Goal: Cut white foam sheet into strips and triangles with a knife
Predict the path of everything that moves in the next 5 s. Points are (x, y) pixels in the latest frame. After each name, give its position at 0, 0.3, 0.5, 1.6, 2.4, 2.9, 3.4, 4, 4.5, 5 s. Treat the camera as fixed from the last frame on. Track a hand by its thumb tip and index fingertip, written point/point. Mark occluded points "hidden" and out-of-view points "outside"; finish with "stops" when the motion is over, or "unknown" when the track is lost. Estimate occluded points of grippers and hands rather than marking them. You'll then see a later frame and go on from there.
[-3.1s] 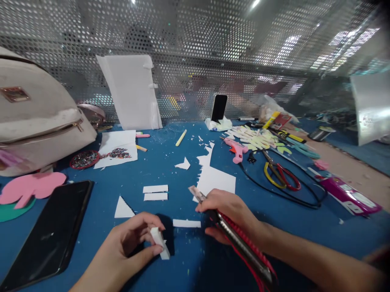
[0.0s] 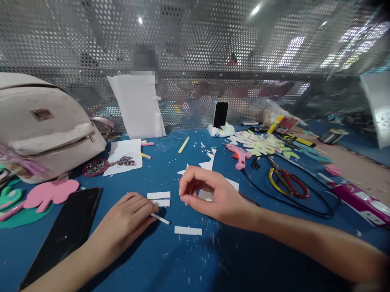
white foam strip: (160, 218) (161, 215) (162, 213) (167, 212) stops
white foam strip: (188, 231) (188, 231) (188, 231) (182, 226) (181, 228) (180, 225) (180, 226) (179, 220) (179, 222) (177, 216)
left hand: (153, 214)/(159, 214) (152, 210)/(158, 213) (155, 214)/(159, 214) (160, 224)/(174, 222) (157, 230)/(173, 224) (161, 220)/(170, 220) (160, 222)/(170, 222) (162, 215)/(168, 215) (161, 218)/(169, 213) (163, 213)/(171, 216)
right hand: (183, 197)/(183, 197) (184, 193)/(185, 195) (185, 193)/(185, 195) (183, 231)/(178, 210) (178, 231)/(174, 216) (180, 215)/(178, 204) (181, 227)/(176, 216) (183, 219)/(175, 203) (183, 222)/(175, 209) (180, 213)/(175, 205)

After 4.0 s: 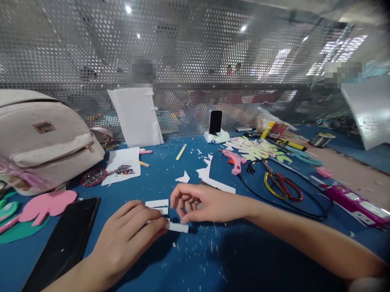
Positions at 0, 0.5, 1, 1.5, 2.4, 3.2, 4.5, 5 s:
white foam strip: (177, 227) (178, 229) (174, 224) (170, 226) (166, 219) (167, 217) (165, 213) (164, 211)
left hand: (160, 222)/(166, 223) (159, 225)/(167, 220) (161, 220)/(168, 223) (165, 226)/(169, 221) (163, 214)/(160, 211) (161, 214)/(158, 216) (166, 210)/(155, 217) (164, 208)/(154, 214)
right hand: (181, 225)/(172, 210) (180, 228)/(173, 216) (177, 219)/(172, 212) (171, 226)/(167, 220) (185, 211)/(174, 204) (186, 209)/(176, 204) (180, 212)/(172, 209) (180, 209)/(177, 207)

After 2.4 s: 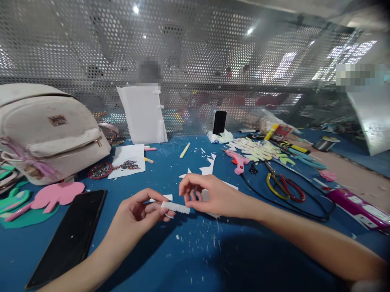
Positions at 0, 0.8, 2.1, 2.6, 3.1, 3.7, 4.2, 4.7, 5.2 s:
white foam strip: (175, 208) (175, 208) (172, 205) (171, 203) (173, 204) (172, 202) (171, 201) (145, 171) (149, 208)
left hand: (171, 205)/(167, 203) (169, 205)/(166, 207) (174, 201)/(162, 208) (172, 200)/(161, 205) (173, 201)/(161, 207) (171, 198)/(160, 203) (172, 199)/(161, 204) (138, 170)/(132, 177) (152, 187)/(153, 191)
right hand: (191, 204)/(181, 197) (192, 202)/(183, 196) (186, 205)/(179, 202) (186, 202)/(184, 199) (186, 206)/(184, 200) (185, 201)/(185, 197) (188, 202)/(186, 200) (182, 233)/(181, 230) (180, 236)/(178, 242)

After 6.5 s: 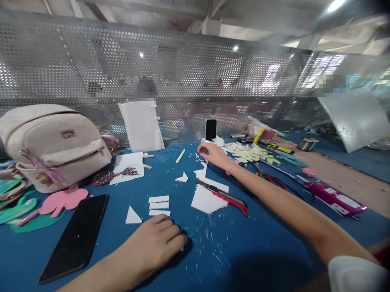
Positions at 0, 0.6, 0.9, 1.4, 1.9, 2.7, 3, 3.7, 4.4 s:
left hand: (178, 243)/(185, 246) (152, 208)/(155, 212) (157, 217)/(159, 213) (157, 211)/(159, 213) (162, 209)/(162, 212) (158, 206)/(154, 214) (157, 208)/(156, 214) (158, 208)/(153, 219) (157, 212)/(150, 231)
right hand: (198, 154)/(198, 152) (168, 221)/(171, 212) (173, 213)/(173, 209) (168, 213)/(166, 207) (171, 206)/(167, 206) (174, 206)/(172, 204) (173, 204)/(171, 202) (174, 204)/(172, 203) (173, 205)/(172, 210)

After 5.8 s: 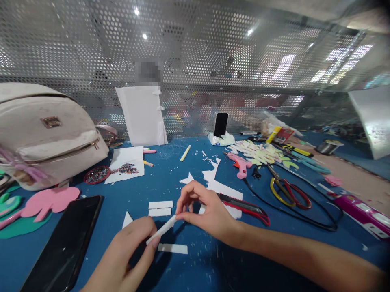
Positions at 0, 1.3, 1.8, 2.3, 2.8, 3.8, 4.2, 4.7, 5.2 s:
white foam strip: (161, 230) (162, 214) (171, 229) (172, 233) (171, 242) (164, 224) (171, 235) (171, 236) (175, 238)
left hand: (157, 237)/(150, 254) (165, 222)/(170, 235) (172, 238)/(179, 251) (175, 242)/(177, 265) (181, 256)/(169, 271) (144, 226)/(154, 221) (154, 231)/(158, 231) (171, 254)/(166, 238) (165, 246)/(174, 240)
right hand: (175, 217)/(181, 202) (179, 217)/(179, 215) (175, 220)/(180, 213) (175, 222)/(175, 222) (173, 230)/(172, 232) (182, 214)/(183, 214) (185, 209)/(185, 208) (186, 205)/(185, 202) (211, 156)/(210, 151)

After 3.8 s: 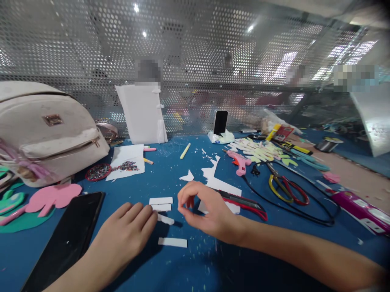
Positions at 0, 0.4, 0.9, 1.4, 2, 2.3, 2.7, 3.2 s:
white foam strip: (164, 219) (171, 229) (171, 230) (175, 232) (175, 233) (175, 231) (169, 232) (169, 232)
left hand: (145, 220)/(155, 215) (154, 225)/(158, 225) (171, 247)/(166, 231) (165, 240)/(174, 234) (164, 239)/(173, 236) (165, 239)/(173, 235) (150, 213)/(160, 209) (151, 213)/(156, 217)
right hand: (181, 208)/(182, 208) (184, 204)/(184, 202) (185, 199)/(185, 196) (210, 153)/(210, 148) (218, 152)/(215, 151) (215, 144)/(212, 143) (182, 196)/(176, 198) (180, 208)/(172, 207)

